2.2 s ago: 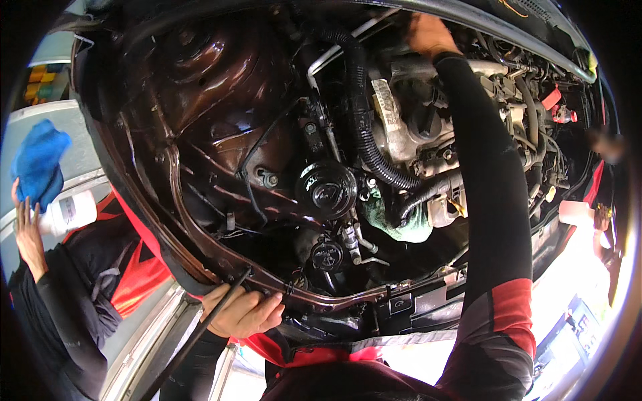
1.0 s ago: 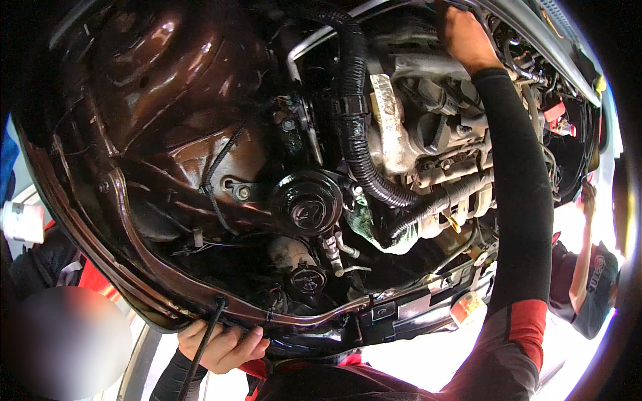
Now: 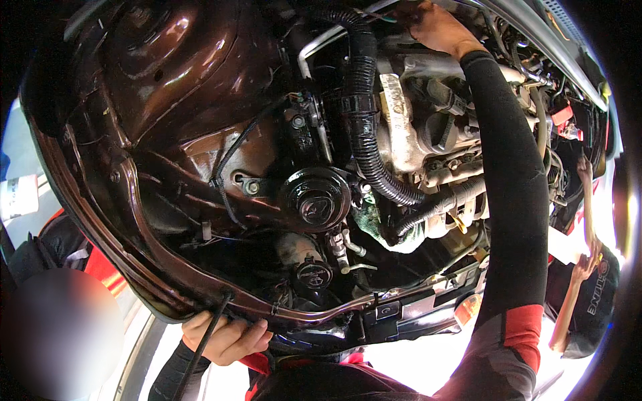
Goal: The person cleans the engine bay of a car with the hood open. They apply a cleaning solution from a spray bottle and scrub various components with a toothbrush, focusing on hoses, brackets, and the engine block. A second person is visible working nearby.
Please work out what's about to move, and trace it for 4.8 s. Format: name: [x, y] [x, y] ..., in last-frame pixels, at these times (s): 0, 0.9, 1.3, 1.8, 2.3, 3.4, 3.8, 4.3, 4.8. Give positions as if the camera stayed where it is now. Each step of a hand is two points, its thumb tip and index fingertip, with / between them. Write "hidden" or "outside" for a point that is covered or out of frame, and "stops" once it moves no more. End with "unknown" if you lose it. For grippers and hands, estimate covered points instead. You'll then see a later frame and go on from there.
teal and white toothbrush: [387, 18] [327, 45] [322, 61] [314, 45] [331, 65] [327, 55] [330, 63] [325, 59] [323, 56]
right hand: [399, 38]/[400, 29] [342, 47]/[335, 35] [331, 49]/[323, 45] [334, 43]/[323, 38] [332, 47]/[326, 47] [329, 50]/[319, 42] [333, 56]/[323, 48] [327, 52]/[320, 46] [325, 47]/[316, 32]

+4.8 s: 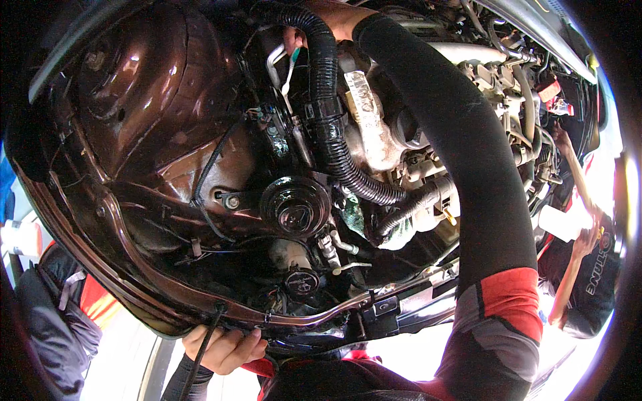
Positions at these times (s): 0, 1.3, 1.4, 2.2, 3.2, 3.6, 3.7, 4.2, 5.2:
teal and white toothbrush: [294, 58] [290, 61] [291, 64] [297, 44] [312, 46] [316, 47] [313, 48] [342, 35] [393, 19]
right hand: [294, 49]/[285, 35] [288, 41]/[281, 28] [289, 41]/[281, 28] [315, 32]/[303, 18] [352, 39]/[342, 30] [344, 47]/[337, 42] [342, 47]/[334, 37] [361, 28]/[357, 17] [414, 18]/[415, 12]

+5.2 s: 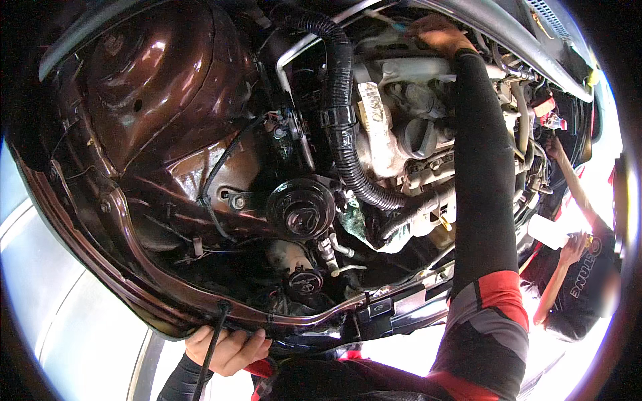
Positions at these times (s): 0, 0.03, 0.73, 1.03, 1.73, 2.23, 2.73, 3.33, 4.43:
teal and white toothbrush: [398, 27] [394, 29] [419, 18] [431, 14] [431, 18] hidden hidden hidden hidden
left hand: [263, 342]/[261, 332] [263, 342]/[261, 332] [264, 341]/[260, 334] [271, 347]/[259, 336] [272, 348]/[260, 339] [272, 349]/[262, 339] [272, 351]/[260, 340] [273, 353]/[261, 342] [269, 345]/[262, 339]
right hand: [418, 27]/[420, 22] [415, 29]/[415, 23] [441, 19]/[448, 3] [439, 11]/[446, 7] [439, 12]/[446, 9] [445, 12]/[451, 10] [437, 8]/[440, 3] [442, 10]/[444, 7] [420, 15]/[416, 5]

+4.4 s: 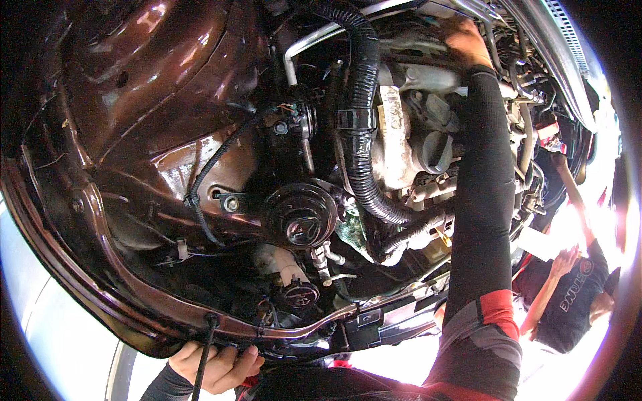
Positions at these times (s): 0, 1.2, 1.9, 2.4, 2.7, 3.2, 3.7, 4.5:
teal and white toothbrush: hidden [430, 37] [400, 80] [366, 130] [341, 166] [301, 361] [323, 385] [287, 332]
left hand: [257, 360]/[250, 354] [248, 351]/[244, 345] [249, 337]/[245, 333] [247, 335]/[247, 335] [247, 331]/[246, 331] [237, 361]/[244, 349] [143, 309]/[142, 299] [198, 267]/[177, 265]
right hand: [435, 26]/[432, 16] [450, 71]/[453, 50] [320, 161]/[315, 147] [312, 159]/[313, 152] [370, 180]/[373, 162] [321, 374]/[321, 360] [320, 398]/[324, 384] [293, 341]/[292, 336]

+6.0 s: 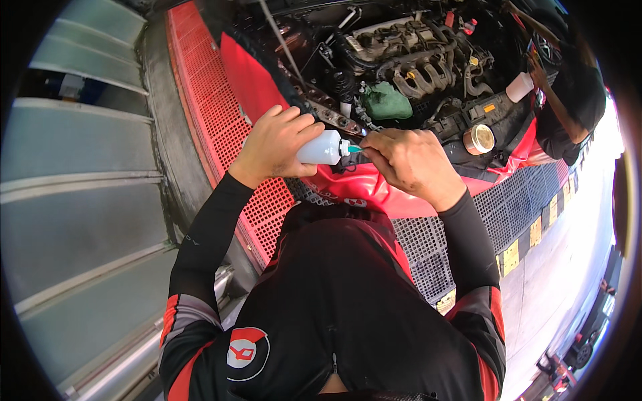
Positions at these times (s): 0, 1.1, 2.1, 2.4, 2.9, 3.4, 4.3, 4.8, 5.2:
teal and white toothbrush: [355, 149] hidden [326, 89] [324, 91] hidden hidden hidden [331, 74] [331, 72]
white squeeze bottle with black label: [313, 148] [327, 92] [324, 107] [322, 111] [323, 107] [323, 107] [324, 108] [326, 102] [327, 103]
left hand: [307, 163]/[318, 130] [323, 124]/[326, 102] [313, 124]/[321, 115] [310, 126]/[320, 118] [316, 131]/[319, 113] [322, 139]/[320, 112] [312, 128]/[319, 115] stops
right hand: [371, 152]/[372, 144] [365, 68]/[363, 63] [298, 96]/[299, 98] [297, 92]/[299, 93] [310, 80]/[309, 81] [312, 80]/[312, 81] [309, 78]/[308, 80] [316, 81]/[319, 81] [316, 81]/[318, 81]

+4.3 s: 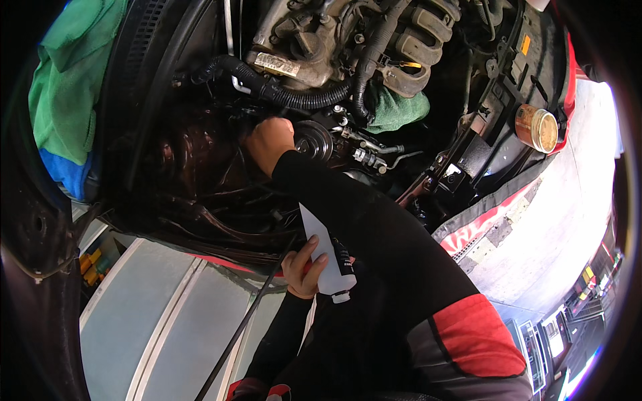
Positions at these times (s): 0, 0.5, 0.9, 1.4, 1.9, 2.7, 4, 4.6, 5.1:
teal and white toothbrush: hidden [280, 113] [277, 110] [271, 120] [281, 110] [277, 114] [280, 108] [275, 126] [293, 117]
white squeeze bottle with black label: [328, 251] [328, 248] [328, 242] [328, 248] [328, 244] [329, 244] [329, 243] [331, 246] [334, 238]
left hand: [327, 257]/[327, 256] [335, 257]/[330, 255] [333, 257]/[330, 254] [332, 256]/[331, 253] [332, 257]/[331, 253] [331, 257]/[332, 254] [331, 256]/[334, 253] [330, 256]/[334, 253] [337, 254]/[341, 250]
right hand: [258, 144]/[259, 145] [270, 143]/[273, 137] [270, 143]/[271, 137] [263, 147]/[265, 140] [267, 148]/[271, 140] [270, 147]/[272, 140] [270, 139]/[273, 134] [268, 160]/[265, 147] [302, 108]/[304, 102]

